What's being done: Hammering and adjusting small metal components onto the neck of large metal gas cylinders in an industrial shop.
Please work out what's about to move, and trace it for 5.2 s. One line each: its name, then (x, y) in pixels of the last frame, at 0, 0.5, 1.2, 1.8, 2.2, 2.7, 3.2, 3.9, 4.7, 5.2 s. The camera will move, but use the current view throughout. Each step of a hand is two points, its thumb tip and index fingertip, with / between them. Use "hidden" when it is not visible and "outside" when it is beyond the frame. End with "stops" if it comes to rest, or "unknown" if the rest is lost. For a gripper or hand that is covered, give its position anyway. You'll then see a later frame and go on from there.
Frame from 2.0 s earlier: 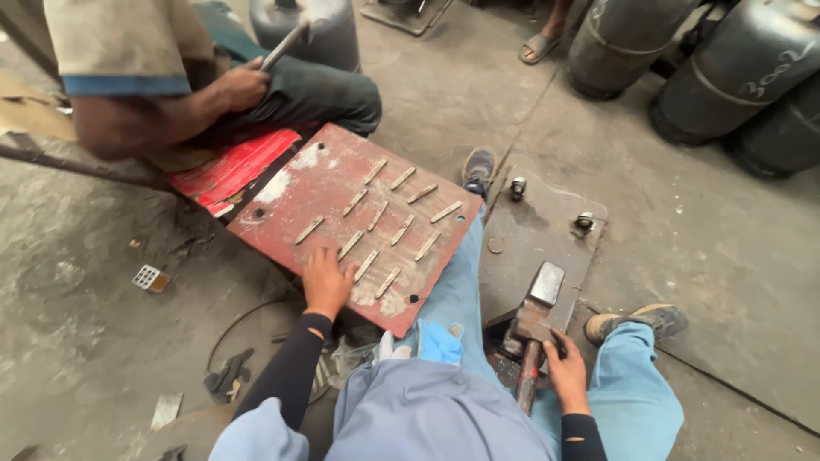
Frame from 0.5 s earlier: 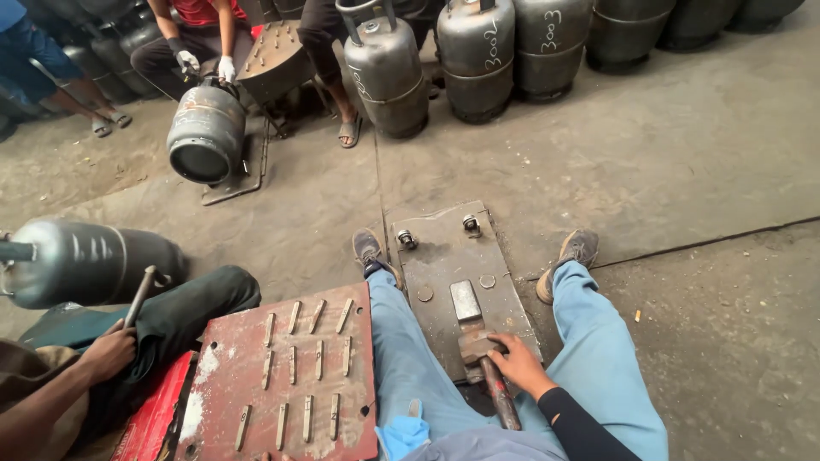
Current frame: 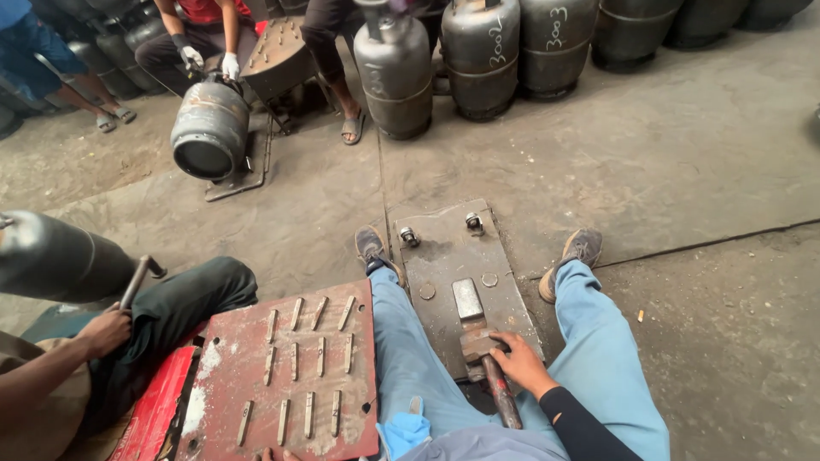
short-handled steel hammer: (491, 369) (485, 364) (474, 329) (466, 303) (466, 303) (466, 303) (482, 344) (490, 288) (485, 317) (501, 311)
gray gas cylinder marked 3001: (393, 72) (393, 72) (416, 106) (430, 125) (416, 161) (422, 202) (433, 222) stops
steel number punch: (336, 414) (336, 414) (336, 414) (336, 414) (336, 414) (336, 414) (387, 350) (451, 273) (327, 388) (327, 388)
steel number punch: (309, 415) (309, 415) (309, 415) (309, 415) (309, 415) (309, 415) (309, 415) (309, 415) (302, 390) (445, 284)
right hand: (492, 351)/(491, 335) (490, 362)/(491, 340) (550, 341)/(551, 328) (486, 133)/(488, 147) (501, 221)/(491, 237) (485, 276)/(487, 286) (490, 358)/(513, 369) (501, 319)/(510, 320) (499, 350)/(514, 340) (502, 332)/(511, 340)

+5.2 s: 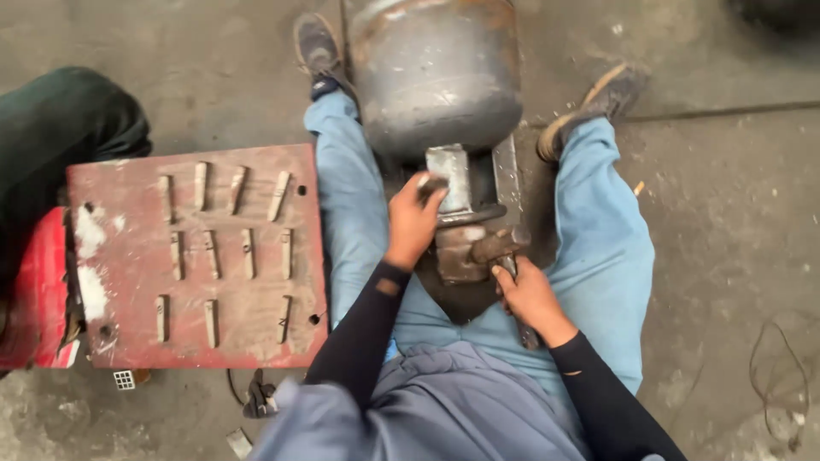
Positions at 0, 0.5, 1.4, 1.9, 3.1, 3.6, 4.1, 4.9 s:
short-handled steel hammer: (505, 260) (474, 195) (438, 236) (438, 236) (511, 219) (491, 240) (494, 255) (478, 196)
gray gas cylinder marked 3001: (436, 70) (436, 70) (413, 46) (407, 47) (428, 65) stops
steel number punch: (433, 187) (444, 204) (242, 313) stops
steel number punch: (278, 195) (278, 195) (278, 195) (278, 195) (448, 168) (375, 144) (335, 160) (274, 185)
steel number punch: (237, 190) (237, 190) (237, 190) (237, 190) (237, 190) (237, 190) (296, 187) (438, 177)
left hand: (440, 192)/(435, 178) (444, 201)/(445, 188) (380, 170)/(376, 157) (428, 161)/(410, 169) (447, 181)/(446, 164) (379, 174)/(379, 157) (319, 196)/(310, 178) (428, 183)/(430, 169)
right hand: (495, 265)/(503, 271) (485, 229)/(495, 214) (444, 135)/(456, 143) (484, 156)/(481, 165) (501, 242)/(512, 240) (483, 259)/(494, 244) (487, 266)/(505, 261) (473, 228)/(486, 222)

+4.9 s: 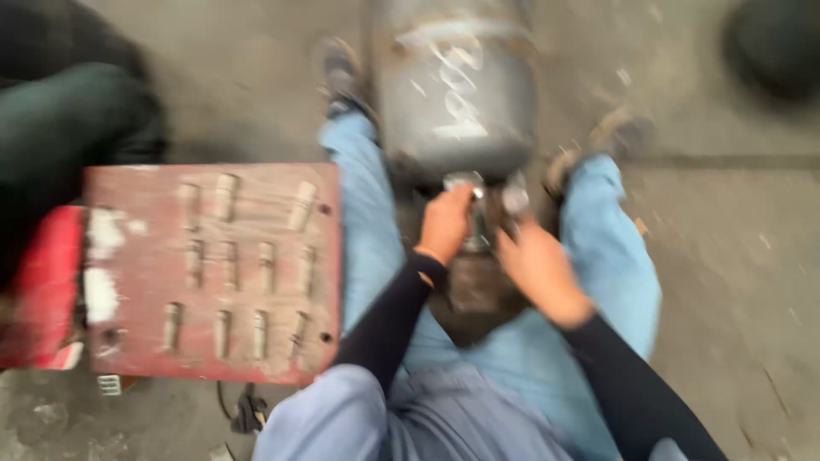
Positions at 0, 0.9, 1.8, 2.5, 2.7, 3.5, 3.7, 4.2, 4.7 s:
short-handled steel hammer: (515, 215) (532, 275) (541, 259) (529, 259) (536, 264) (546, 199) (775, 234) (540, 257) (528, 266)
steel number punch: (475, 193) (276, 189) stops
steel number punch: (224, 197) (484, 182) (236, 168) (233, 180) stops
steel number punch: (265, 268) (265, 268) (265, 268) (446, 208) (477, 176) (479, 187) (485, 201) (290, 237) (278, 250)
steel number punch: (229, 266) (229, 266) (229, 266) (229, 266) (229, 266) (229, 266) (229, 266) (229, 266) (447, 211)
left hand: (462, 198)/(466, 184) (488, 192)/(482, 179) (245, 186)/(232, 170) (453, 214)/(450, 200) (484, 185)/(484, 173) (477, 200)/(480, 185) (479, 204)/(483, 188) (285, 251)/(275, 228) (441, 214)/(444, 203)
right hand: (509, 248)/(523, 242) (524, 289)/(537, 289) (529, 274)/(550, 265) (521, 272)/(537, 269) (527, 278)/(541, 280) (534, 229)/(553, 223) (571, 206)/(571, 218) (524, 271)/(542, 259) (520, 271)/(536, 273)

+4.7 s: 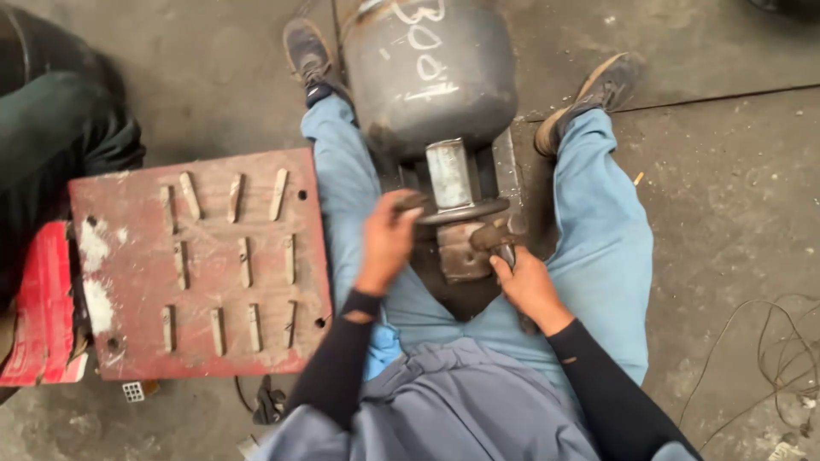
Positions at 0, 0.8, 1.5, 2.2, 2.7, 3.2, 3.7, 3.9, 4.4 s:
short-handled steel hammer: (500, 248) (504, 224) (505, 241) (484, 226) (479, 265) stops
gray gas cylinder marked 3001: (430, 67) (430, 67) (430, 67) (430, 67) (430, 67) (395, 18) outside outside outside
steel number punch: (410, 204) (446, 187) (213, 257) stops
steel number punch: (288, 259) (288, 259) (383, 217) (441, 195) (289, 257) (275, 257) stops
left hand: (405, 208)/(406, 196) (424, 190)/(429, 172) (391, 226)/(384, 208) (427, 204)/(430, 189) (304, 264)/(283, 241) (500, 146)/(486, 138) (320, 58)/(334, 36) outside outside
right hand: (492, 255)/(508, 255) (495, 242)/(510, 230) (498, 260)/(512, 259) (478, 244)/(493, 238) (518, 196)/(521, 203) (528, 142)/(504, 133) (267, 17)/outside outside (493, 153)/(503, 134)

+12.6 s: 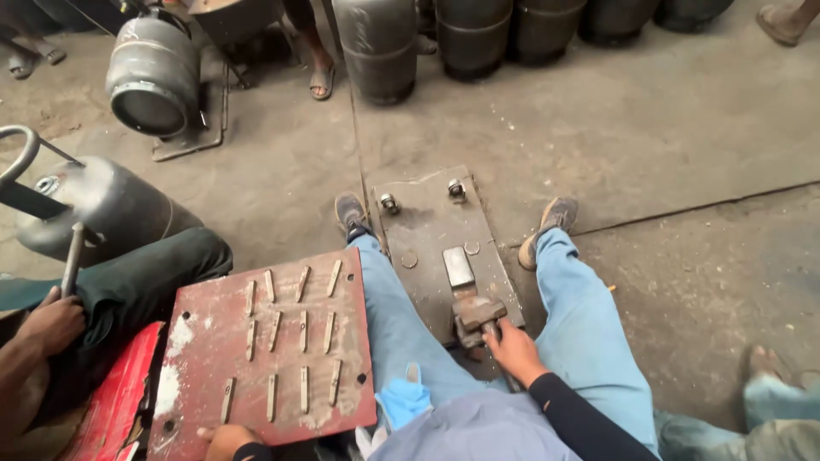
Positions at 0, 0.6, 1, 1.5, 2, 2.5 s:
gray gas cylinder marked 3002: (378, 45) (378, 45) (378, 45) (415, 74) (428, 103) (419, 170)
right hand: (485, 333)/(499, 324) (489, 323)/(505, 323) (502, 274)/(506, 278) (487, 220)/(483, 224) (471, 179)/(453, 182) (476, 239)/(470, 251)

